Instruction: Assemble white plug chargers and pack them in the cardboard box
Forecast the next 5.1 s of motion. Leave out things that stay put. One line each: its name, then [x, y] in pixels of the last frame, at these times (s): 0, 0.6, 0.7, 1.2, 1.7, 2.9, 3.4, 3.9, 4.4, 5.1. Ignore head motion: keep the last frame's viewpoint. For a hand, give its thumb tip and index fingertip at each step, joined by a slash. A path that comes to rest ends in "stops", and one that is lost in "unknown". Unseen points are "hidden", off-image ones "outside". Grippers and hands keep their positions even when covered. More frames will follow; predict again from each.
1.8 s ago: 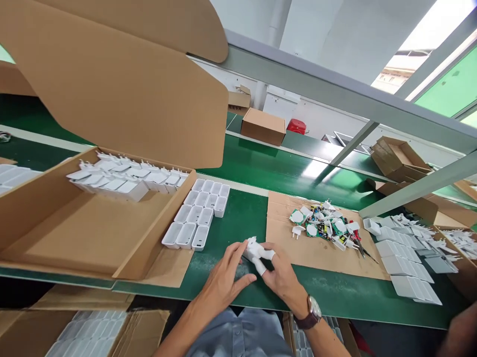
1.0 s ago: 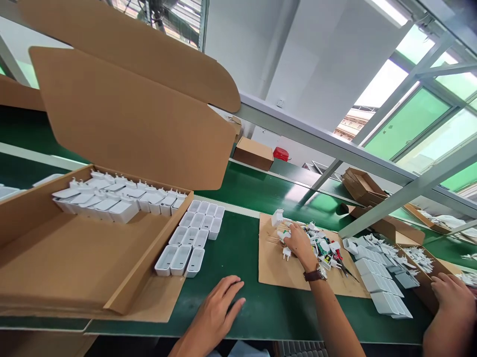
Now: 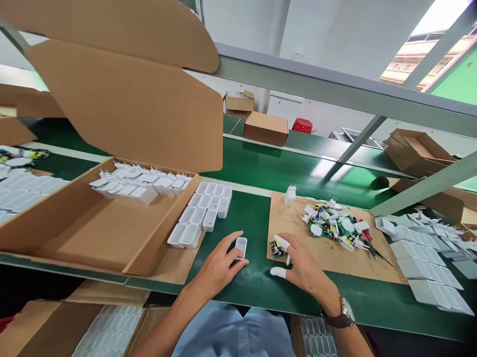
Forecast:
white charger shell: [240, 248] [246, 252] [246, 253] [243, 256] [242, 258] [242, 258] [242, 257] [243, 260] [247, 255] [248, 255]
circuit board with white plug cap: [278, 248] [277, 248] [277, 250] [254, 254] [251, 254] [250, 254] [250, 254] [247, 254] [240, 255] [239, 254]
left hand: [243, 258]/[241, 258] [248, 264]/[247, 233] [248, 265]/[247, 233] [242, 264]/[244, 234] [242, 263]/[244, 235] [243, 264]/[244, 235] [243, 264]/[244, 235] [241, 265]/[246, 237] [241, 258]/[244, 247] [240, 258]/[244, 248]
right hand: [276, 264]/[272, 239] [284, 260]/[278, 236] [283, 257]/[277, 237] [267, 265]/[257, 241] [272, 271]/[252, 244] [270, 271]/[249, 245] [268, 269]/[248, 246] [261, 261]/[249, 248] [255, 261]/[245, 252] [255, 264]/[248, 255]

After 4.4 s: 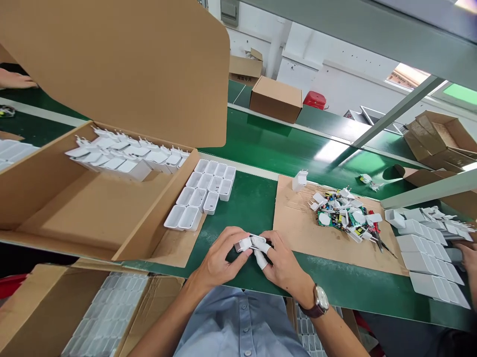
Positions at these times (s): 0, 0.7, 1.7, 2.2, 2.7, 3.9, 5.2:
white charger shell: [252, 243] [254, 243] [259, 250] [256, 243] [262, 241] [275, 210] [292, 183]
left hand: [246, 248]/[250, 237] [246, 247]/[250, 238] [260, 257]/[259, 233] [244, 241]/[254, 233] [254, 233]/[250, 238] [256, 244]/[254, 233] [255, 245]/[258, 239]
right hand: [260, 250]/[251, 242] [261, 253]/[254, 245] [268, 244]/[261, 239] [266, 252]/[256, 241] [264, 250]/[264, 236] [279, 219]/[276, 215] [291, 188]/[292, 168]

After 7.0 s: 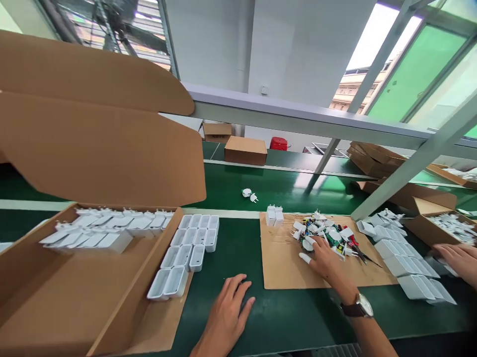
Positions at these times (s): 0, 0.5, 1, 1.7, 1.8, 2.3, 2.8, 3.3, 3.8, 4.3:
white charger shell: [211, 240] [211, 240] [211, 240] [237, 285] [238, 284] [242, 285] [239, 290] stops
circuit board with white plug cap: [309, 244] hidden hidden [280, 266] [280, 265] [268, 278] [249, 286] stops
left hand: [249, 294]/[251, 284] [203, 259]/[205, 249] [209, 253]/[210, 249] [243, 292]/[242, 296] [244, 292]/[244, 288] [243, 296]/[239, 266] [239, 301]/[240, 269] stops

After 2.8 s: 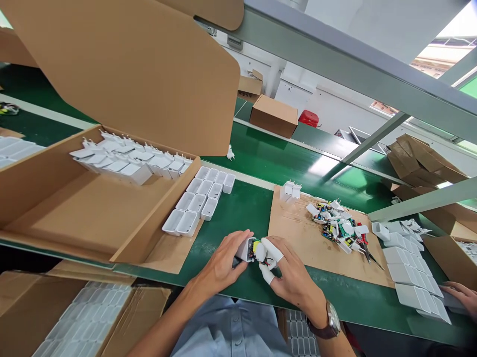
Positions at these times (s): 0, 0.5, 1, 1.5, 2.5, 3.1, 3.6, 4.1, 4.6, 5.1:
white charger shell: [244, 249] [244, 249] [244, 249] [243, 249] [245, 250] [253, 246] [248, 256] [246, 254] [247, 254] [257, 254]
circuit board with white plug cap: [256, 250] [255, 250] [255, 249] [254, 247] [254, 250] [251, 257] [241, 259] [239, 256] [238, 256] hidden
left hand: [242, 257]/[250, 232] [242, 257]/[251, 232] [243, 256]/[250, 232] [244, 256]/[249, 231] [247, 260]/[251, 231] [240, 255]/[251, 235] [238, 257]/[248, 248] [236, 253]/[245, 246] [236, 253]/[244, 247] [260, 265]/[255, 240]
right hand: [269, 262]/[261, 240] [270, 263]/[259, 239] [267, 262]/[257, 237] [268, 262]/[257, 235] [255, 262]/[252, 235] [253, 269]/[252, 252] [254, 269]/[249, 256] [255, 268]/[247, 255] [254, 269]/[247, 255] [264, 251]/[255, 249]

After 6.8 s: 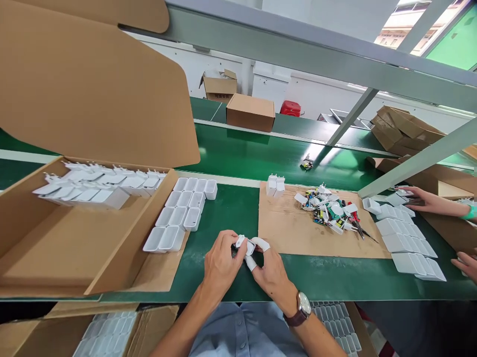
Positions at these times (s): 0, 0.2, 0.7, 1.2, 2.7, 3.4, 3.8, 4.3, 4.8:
white charger shell: [247, 246] [247, 246] [243, 247] [246, 249] [228, 247] [222, 249] [220, 251] stops
metal tweezers: [368, 235] [368, 235] [368, 235] [370, 238] [298, 261] [254, 279] [247, 284] [242, 287] [241, 289]
left hand: [243, 239]/[239, 243] [247, 239]/[240, 241] [243, 242]/[232, 239] [251, 264]/[246, 236] [217, 239]/[229, 232] [211, 250]/[217, 238] [210, 252]/[215, 240] [208, 253]/[214, 243] [205, 254]/[212, 243]
right hand: [250, 255]/[251, 240] [249, 257]/[250, 242] [267, 253]/[273, 234] [366, 237]/[372, 236] [289, 260]/[286, 255] [249, 277]/[241, 268] [247, 284]/[236, 271] [244, 289]/[230, 276] [245, 296]/[231, 285]

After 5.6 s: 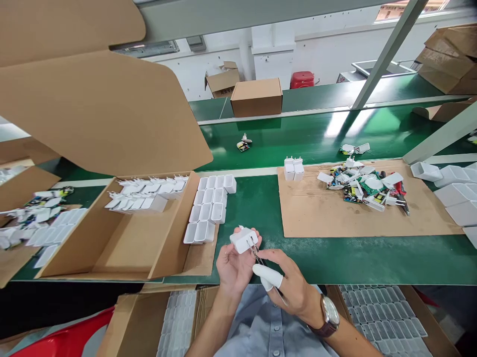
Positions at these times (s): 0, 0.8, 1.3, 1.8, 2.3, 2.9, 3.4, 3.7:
right hand: [272, 277]/[255, 267] [264, 276]/[248, 270] [268, 275]/[251, 265] [266, 269]/[258, 266] [263, 268]/[255, 265] [265, 272]/[258, 270] stops

